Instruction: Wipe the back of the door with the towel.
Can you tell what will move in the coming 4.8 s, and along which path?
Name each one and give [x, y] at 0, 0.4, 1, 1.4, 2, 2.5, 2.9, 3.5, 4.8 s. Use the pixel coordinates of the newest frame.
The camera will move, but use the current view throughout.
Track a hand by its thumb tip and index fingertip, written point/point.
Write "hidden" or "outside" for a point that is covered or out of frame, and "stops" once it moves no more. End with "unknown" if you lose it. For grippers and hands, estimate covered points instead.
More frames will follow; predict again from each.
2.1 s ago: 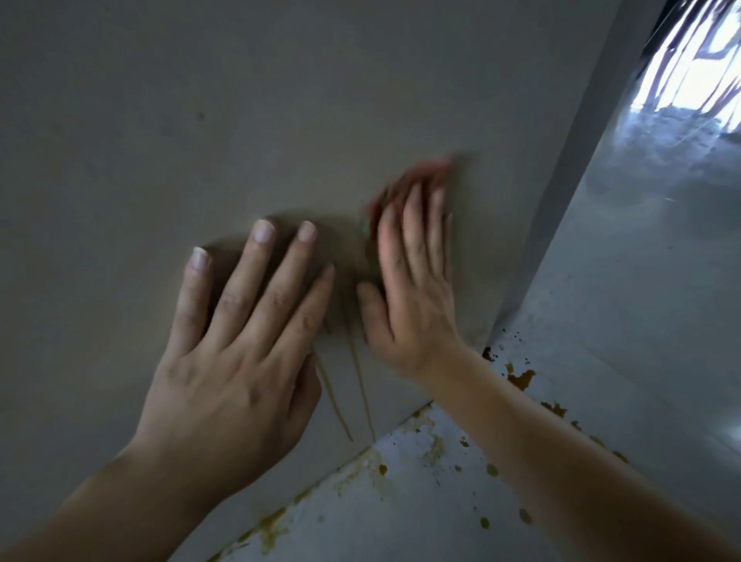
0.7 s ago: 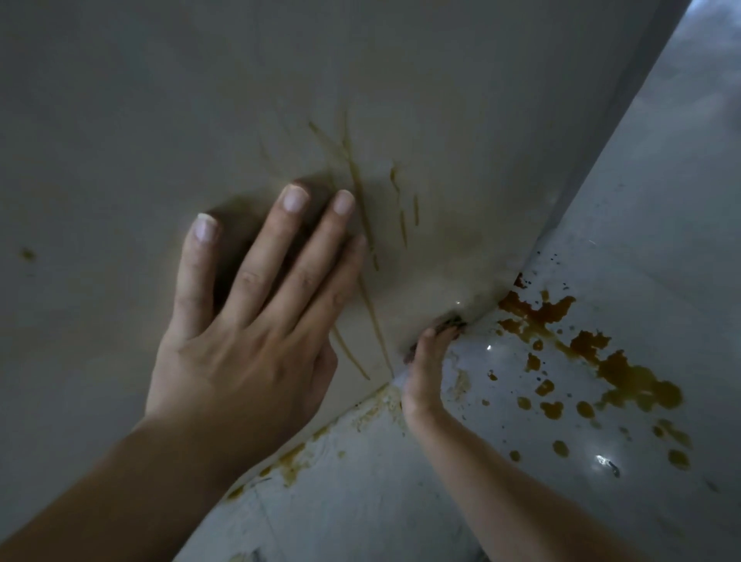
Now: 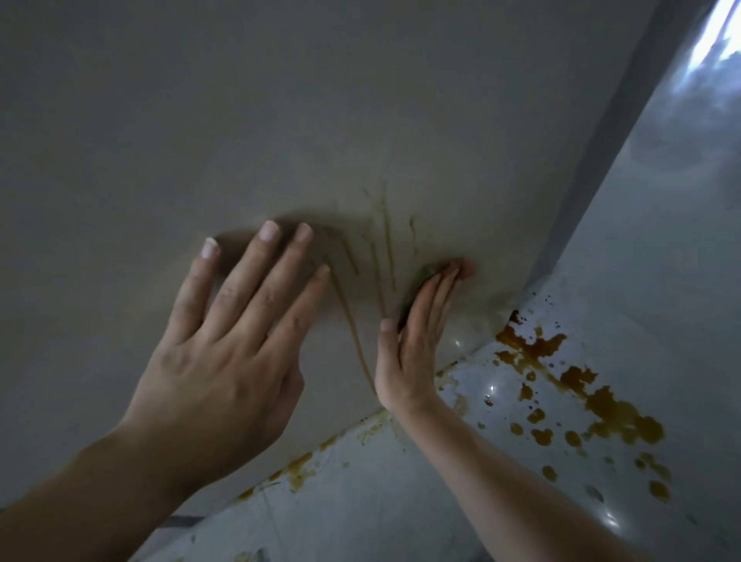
reddish-brown towel: [438, 280] [343, 259] outside outside [408, 336] [404, 376] [393, 393] [384, 376] outside
left hand: [282, 335]/[306, 251] [236, 347]/[255, 257] [160, 345]/[113, 238] [164, 391]/[95, 299] [272, 375]/[291, 298] [290, 371]/[316, 305] [288, 373]/[314, 308] [256, 387]/[276, 314] [67, 482]/outside
right hand: [395, 306]/[445, 272] [326, 323]/[323, 263] [197, 156]/outside [145, 195]/[42, 33] [376, 347]/[429, 319] [379, 376]/[414, 370] [364, 397]/[400, 389] [342, 397]/[395, 364] [79, 366]/outside

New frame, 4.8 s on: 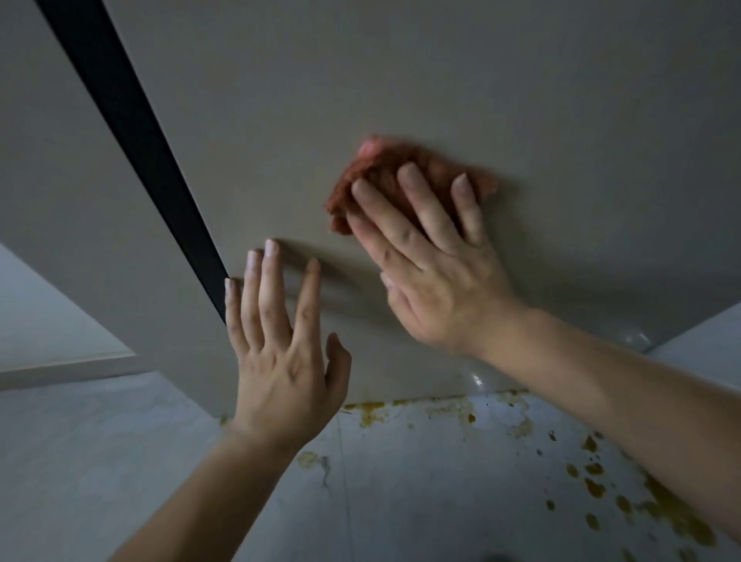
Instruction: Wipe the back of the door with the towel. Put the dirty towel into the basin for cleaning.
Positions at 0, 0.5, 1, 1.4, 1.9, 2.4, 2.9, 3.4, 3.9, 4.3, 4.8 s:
reddish-brown towel: [399, 180] [535, 223] [280, 206] [411, 321] [467, 239] [531, 173] [528, 347] [560, 373] [444, 404] [621, 257] hidden
left hand: [326, 331]/[303, 259] [334, 346]/[324, 283] [259, 348]/[217, 287] [285, 381]/[271, 318] [337, 383]/[329, 323] [332, 351]/[318, 286] [395, 375]/[420, 321] [402, 388]/[419, 341] [373, 416]/[362, 391] [277, 395]/[268, 356] unknown
right hand: [395, 257]/[361, 196] [482, 284]/[508, 225] [297, 284]/[238, 236] [429, 347]/[384, 326] [429, 304]/[433, 252] [467, 248]/[504, 184] [519, 338]/[544, 337] [557, 361]/[564, 372] [439, 396]/[444, 389] [590, 272]/[596, 285] unknown

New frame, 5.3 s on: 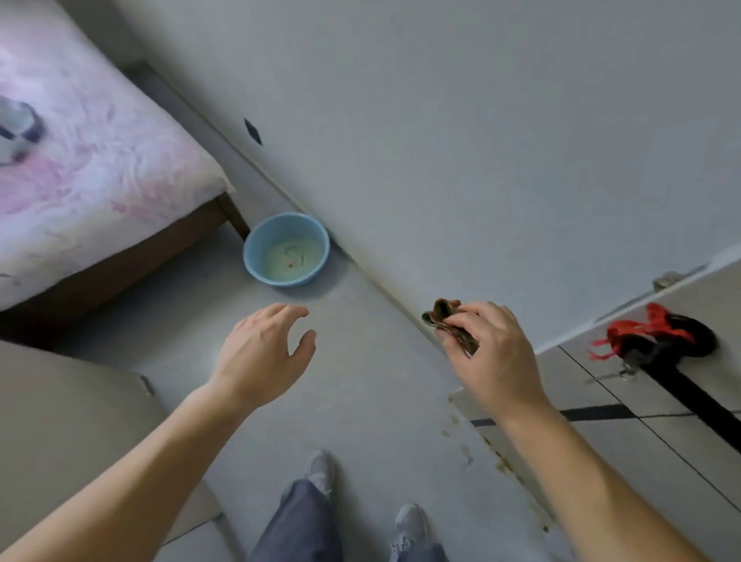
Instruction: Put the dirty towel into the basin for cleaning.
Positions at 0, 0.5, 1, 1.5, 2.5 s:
reddish-brown towel: [449, 324] [266, 202] [258, 148] [282, 196] [311, 269]
left hand: [314, 332]/[307, 314] [163, 221]/[166, 215] [201, 149]/[207, 150] [275, 185]/[272, 194] [308, 262]/[308, 260]
right hand: [445, 334]/[451, 325] [262, 210]/[264, 205] [254, 149]/[260, 148] [278, 198]/[282, 196] [321, 272]/[322, 270]

